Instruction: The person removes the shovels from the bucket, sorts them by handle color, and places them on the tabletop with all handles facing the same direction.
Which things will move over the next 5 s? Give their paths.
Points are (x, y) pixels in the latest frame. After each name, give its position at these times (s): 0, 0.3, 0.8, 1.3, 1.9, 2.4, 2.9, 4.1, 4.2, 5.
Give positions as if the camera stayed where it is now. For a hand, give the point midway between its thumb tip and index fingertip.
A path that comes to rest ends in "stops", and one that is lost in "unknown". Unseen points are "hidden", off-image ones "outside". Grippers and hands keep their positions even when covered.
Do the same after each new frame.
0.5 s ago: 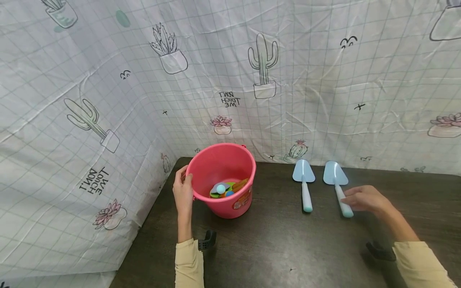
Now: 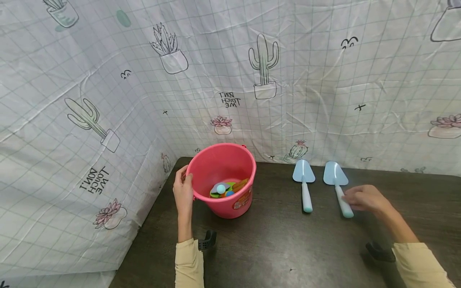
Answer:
right hand: (352, 195) (353, 190) (348, 181) (335, 172) (317, 164) (303, 159) (285, 157) (249, 163) (247, 163) (233, 166)

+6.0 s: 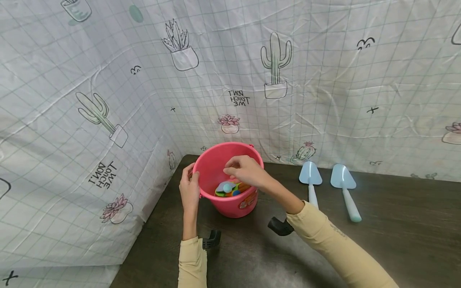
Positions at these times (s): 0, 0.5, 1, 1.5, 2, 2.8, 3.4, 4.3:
light blue shovel with white handle: (226, 187) (226, 187) (226, 187) (226, 187) (220, 191) (215, 193) (213, 194) (217, 184)
right hand: (233, 171) (231, 173) (228, 175) (227, 178) (225, 183) (223, 188) (221, 189) (224, 182)

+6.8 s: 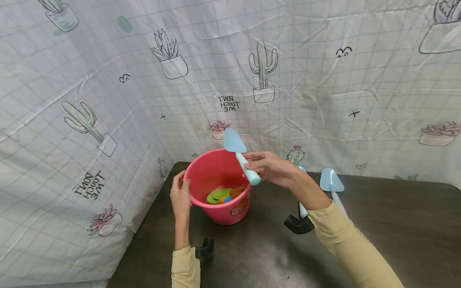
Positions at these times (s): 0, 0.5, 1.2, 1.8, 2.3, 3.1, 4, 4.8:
light blue shovel with white handle: (241, 157) (248, 151) (263, 151) (280, 150) (299, 150) (329, 148) (352, 153) (366, 165)
left hand: (195, 174) (196, 173) (196, 174) (194, 174) (194, 180) (195, 180) (195, 180) (194, 186)
right hand: (251, 160) (259, 155) (274, 156) (290, 155) (310, 155) (337, 155) (361, 161) (373, 170)

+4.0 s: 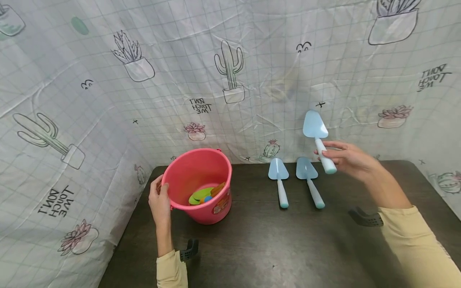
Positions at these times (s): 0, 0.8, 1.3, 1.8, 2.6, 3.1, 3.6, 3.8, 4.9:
light blue shovel with white handle: (319, 142) (334, 152) (333, 152) (335, 161) (342, 180) (342, 185) stops
left hand: (173, 180) (173, 185) (173, 178) (174, 177) (171, 192) (171, 190) stops
right hand: (327, 149) (339, 156) (340, 158) (342, 166) (351, 186) (352, 191) unknown

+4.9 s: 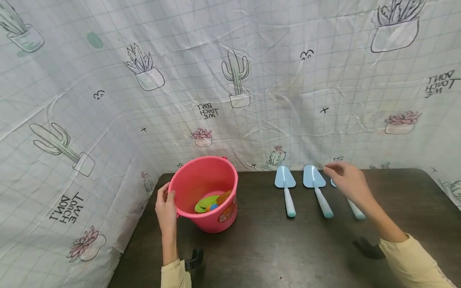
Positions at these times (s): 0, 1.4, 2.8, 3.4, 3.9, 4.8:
right hand: (332, 167) (243, 160) (206, 182) (202, 184) (202, 181) (206, 188)

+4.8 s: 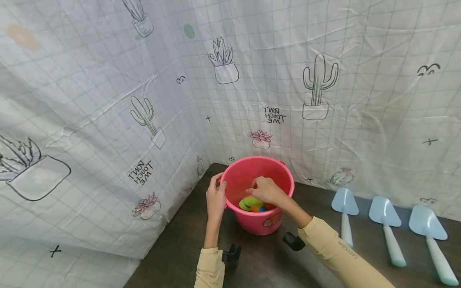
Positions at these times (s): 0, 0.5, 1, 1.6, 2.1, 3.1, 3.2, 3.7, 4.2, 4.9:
right hand: (257, 193) (258, 199) (259, 203) (256, 206) (258, 209) (256, 209) (256, 210) (258, 209) (259, 204) (268, 197)

